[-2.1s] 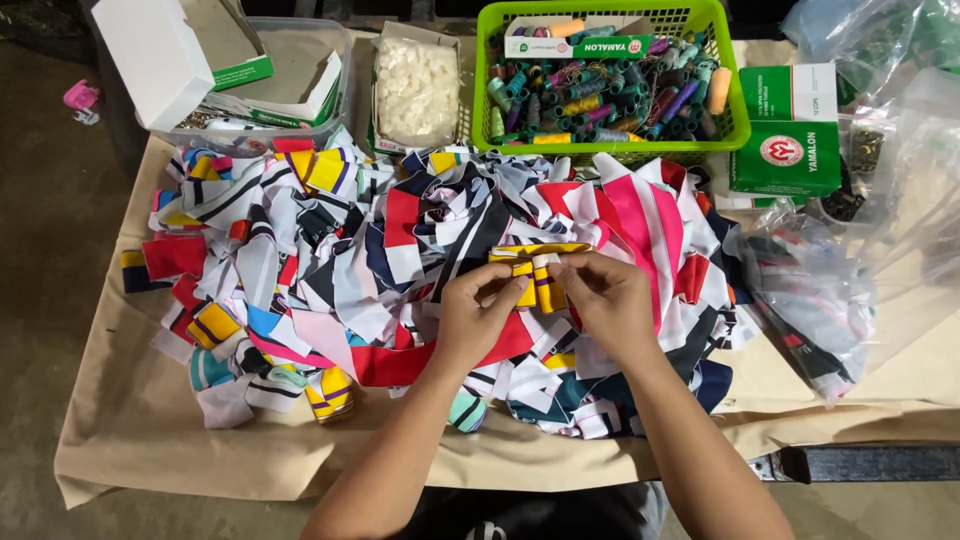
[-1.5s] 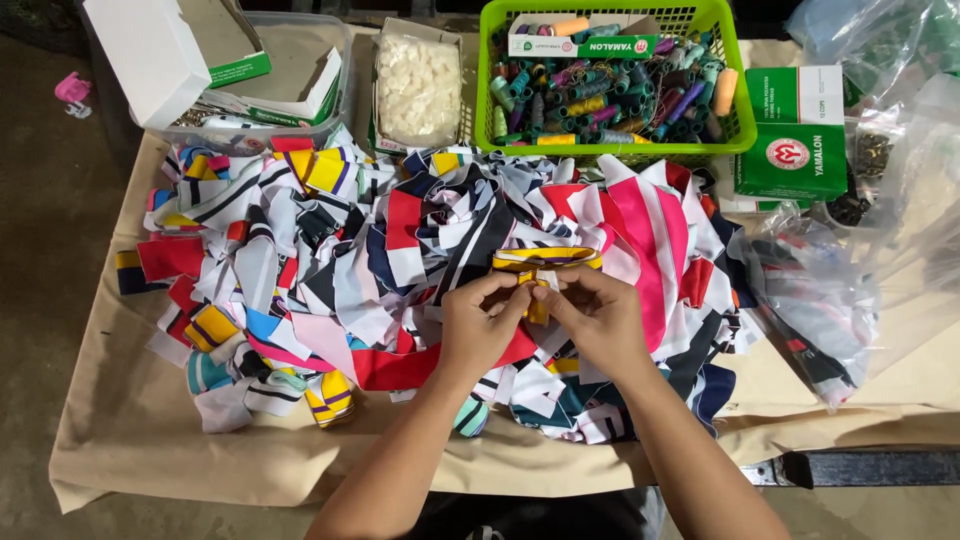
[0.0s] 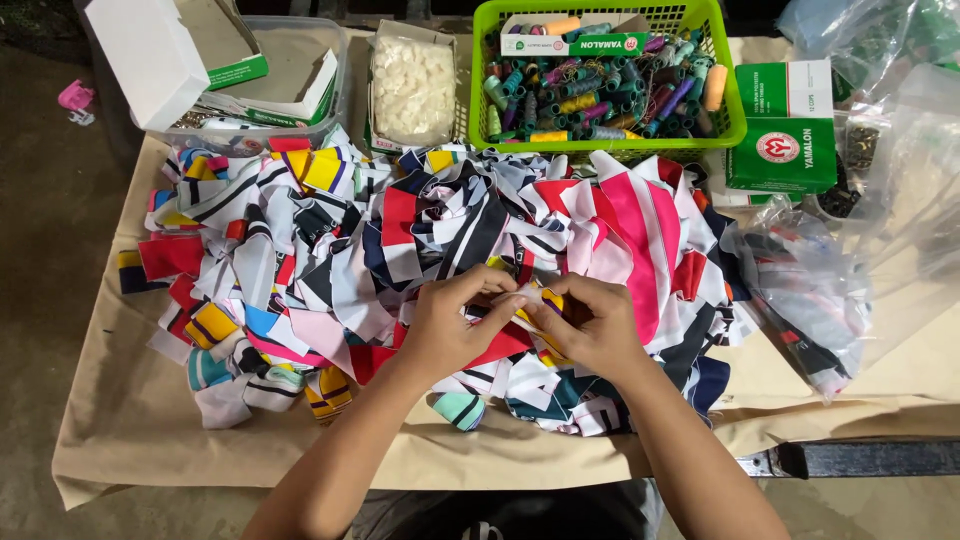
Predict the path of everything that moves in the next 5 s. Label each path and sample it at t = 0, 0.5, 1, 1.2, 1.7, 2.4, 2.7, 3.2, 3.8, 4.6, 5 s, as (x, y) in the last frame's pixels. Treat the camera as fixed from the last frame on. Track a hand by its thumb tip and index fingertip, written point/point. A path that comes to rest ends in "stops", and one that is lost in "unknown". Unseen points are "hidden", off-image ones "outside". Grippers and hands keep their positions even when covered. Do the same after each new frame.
golden yellow fabric strip with purple stripe: (543, 307) (543, 307) (536, 307) (532, 310) (512, 326) (513, 310) (504, 294) (528, 287) (527, 278) (561, 246) (535, 256)
left hand: (523, 301)/(518, 285) (525, 308)/(521, 295) (526, 317)/(519, 307) (518, 306)/(516, 305) (468, 290)/(467, 277) (473, 310)/(487, 296) (472, 296)/(483, 282) (479, 296)/(496, 282) (476, 281)/(486, 276) (495, 255)/(490, 264) (515, 264)/(509, 271)
right hand: (533, 303)/(538, 296) (527, 304)/(532, 303) (529, 310)/(533, 307) (522, 312)/(529, 311) (532, 345)/(537, 338) (542, 317)/(532, 303) (554, 292)/(545, 278) (564, 293)/(554, 277) (577, 275)/(576, 271) (630, 225)/(626, 225) (560, 251)/(560, 236)

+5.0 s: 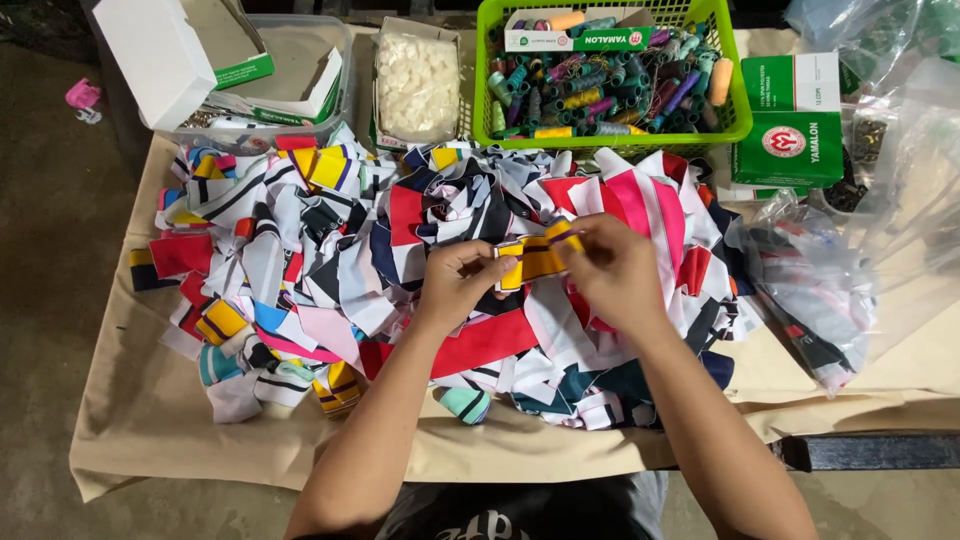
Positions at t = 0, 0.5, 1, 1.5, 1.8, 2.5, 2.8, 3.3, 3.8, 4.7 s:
golden yellow fabric strip with purple stripe: (537, 255) (514, 266) (533, 263) (533, 280) (534, 276) (534, 269) (536, 265) (532, 290) (520, 282) (522, 276)
left hand: (517, 263)/(511, 270) (513, 260)/(510, 264) (525, 272)/(520, 272) (528, 279)/(537, 275) (518, 278)/(530, 268) (521, 272)/(539, 242) (516, 270)/(540, 252) (533, 286)/(534, 287) (507, 276)/(525, 264) (506, 271)/(533, 260)
right hand: (562, 249)/(561, 234) (533, 269)/(520, 251) (545, 275)/(535, 229) (556, 278)/(548, 270) (554, 274)/(544, 268) (547, 277)/(538, 250) (554, 268)/(542, 252) (547, 270)/(546, 262) (530, 285)/(526, 276) (537, 278)/(530, 249)

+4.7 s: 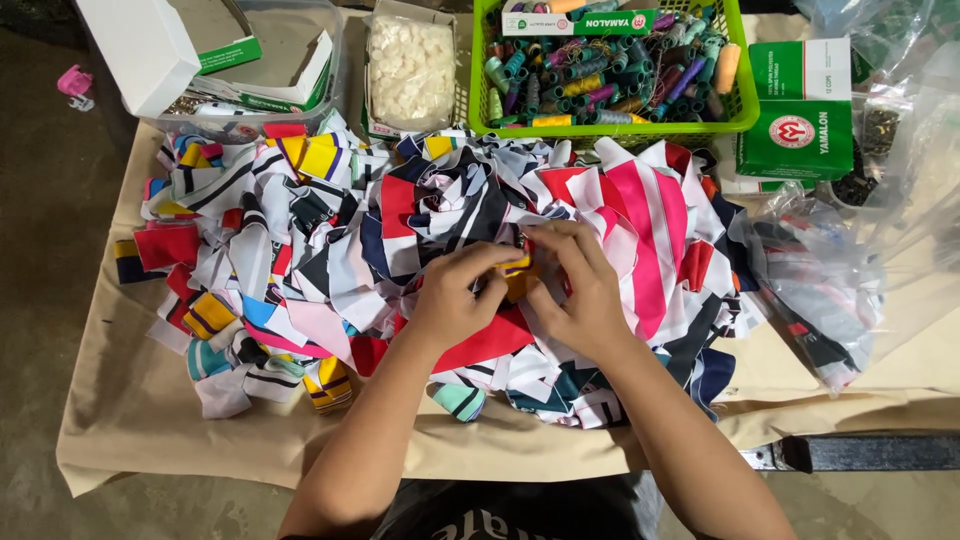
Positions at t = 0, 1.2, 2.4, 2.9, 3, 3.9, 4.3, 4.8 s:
golden yellow fabric strip with purple stripe: (516, 270) (527, 260) (508, 275) (505, 265) (506, 268) (495, 295) (522, 253) (546, 234)
left hand: (499, 265)/(528, 253) (518, 262)/(514, 268) (504, 257)/(512, 259) (517, 266)/(511, 240) (514, 266)/(512, 253) (496, 295)/(502, 279) (464, 263)/(463, 230) (460, 246)/(445, 207)
right hand: (531, 273)/(525, 242) (531, 266)/(531, 251) (520, 270)/(511, 258) (525, 275)/(520, 270) (525, 274)/(522, 266) (509, 307)/(515, 294) (540, 265)/(542, 251) (567, 241)/(570, 229)

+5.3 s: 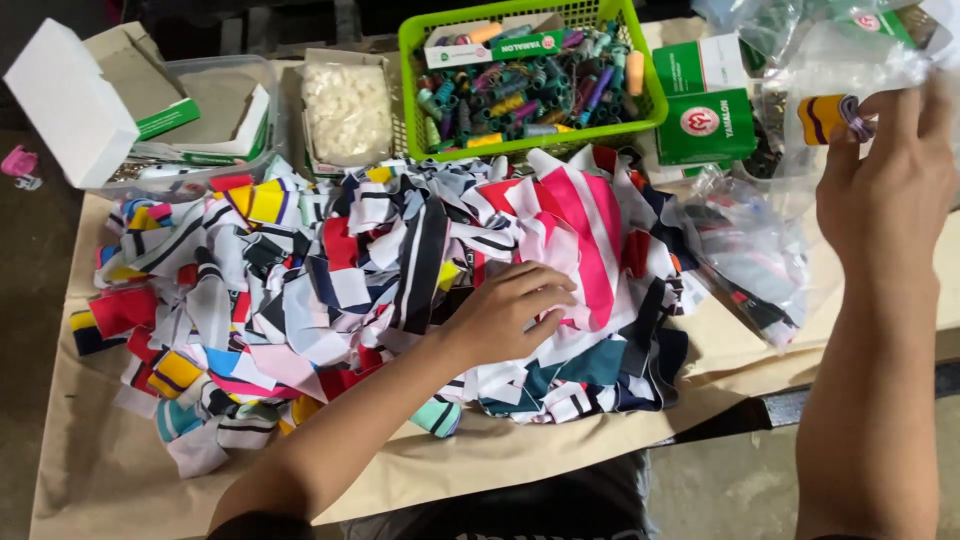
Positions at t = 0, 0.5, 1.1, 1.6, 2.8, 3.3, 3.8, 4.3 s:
golden yellow fabric strip with purple stripe: (830, 118) (644, 254) (821, 189) outside (780, 204) (710, 219) (656, 230) (656, 230)
clear plastic bag of fabric scraps: (810, 180) (798, 184) (760, 212) (829, 198) (790, 181) (774, 184) (761, 163) (728, 167)
left hand: (562, 307)/(572, 303) (703, 166)/(666, 137) (767, 124)/(777, 138) (669, 246)/(678, 233) (697, 206)/(766, 194) (687, 100)/(694, 87) (680, 44)/(664, 26) (683, 161)/(735, 110)
right hand: (848, 126)/(861, 113) (691, 253)/(695, 233) (852, 203)/(882, 191) outside (799, 190)/(809, 173) (785, 260)/(818, 190) (815, 199)/(823, 199) (776, 118)/(810, 31)

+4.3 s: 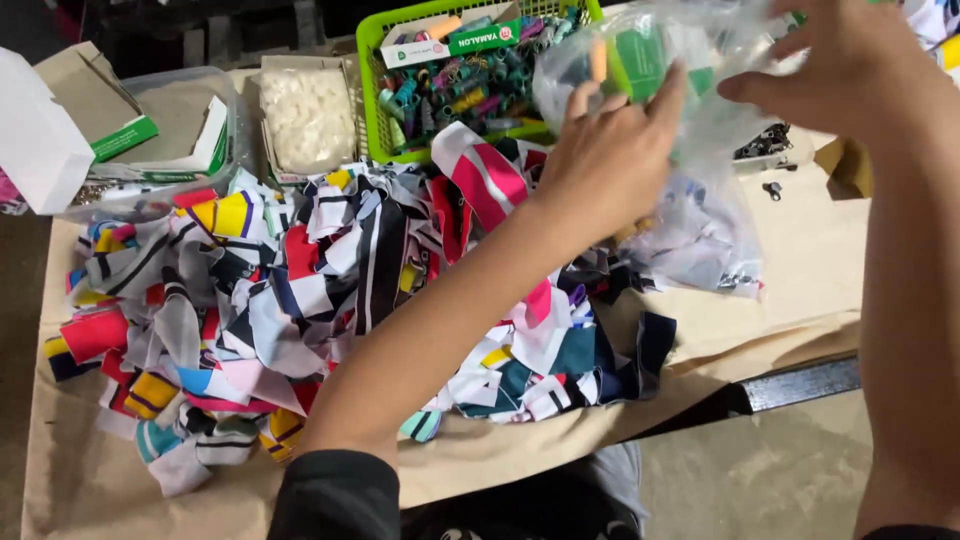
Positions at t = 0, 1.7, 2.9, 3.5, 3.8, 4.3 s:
yellow, purple and white fabric strip: (231, 214) (231, 214) (231, 214) (222, 213) (339, 257) (463, 271)
navy blue fabric strip: (650, 351) (650, 351) (365, 264) (341, 346) (333, 350) (309, 359)
left hand: (632, 141)/(678, 83) (579, 76)/(546, 33) (264, 392)/(265, 383) (268, 219)/(270, 228) (446, 296)/(451, 292) (421, 286)/(426, 254)
right hand: (725, 88)/outside (814, 345)/(768, 360) (457, 261)/(432, 227) (434, 294)/(421, 274) (446, 302)/(440, 235) (545, 244)/(527, 242)

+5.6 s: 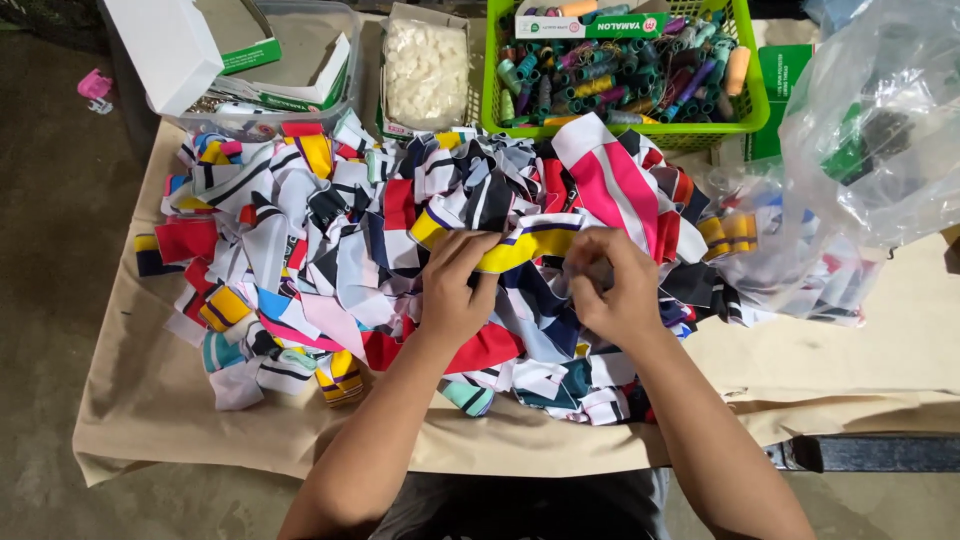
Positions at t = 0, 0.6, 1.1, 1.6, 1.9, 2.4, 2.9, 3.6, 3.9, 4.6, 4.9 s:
yellow, purple and white fabric strip: (525, 245) (515, 268) (550, 249) (530, 257) (535, 235) (519, 188) (559, 236) (617, 248) (525, 195) (497, 262) (482, 270)
left hand: (502, 258)/(507, 238) (512, 271)/(527, 251) (520, 247)/(538, 233) (512, 239)/(535, 229) (493, 222)/(507, 216) (464, 187)/(494, 186) (551, 312)/(553, 290) (562, 272)/(595, 260) (558, 215)/(533, 208) (469, 228)/(463, 232) (433, 263)/(416, 265)
right hand: (577, 266)/(569, 252) (535, 277)/(539, 242) (596, 255)/(589, 257) (534, 282)/(541, 288) (584, 251)/(576, 266) (572, 225)/(569, 197) (603, 220)/(601, 214) (674, 236)/(669, 228) (567, 277)/(564, 251) (541, 328)/(518, 312) (549, 279)/(538, 284)

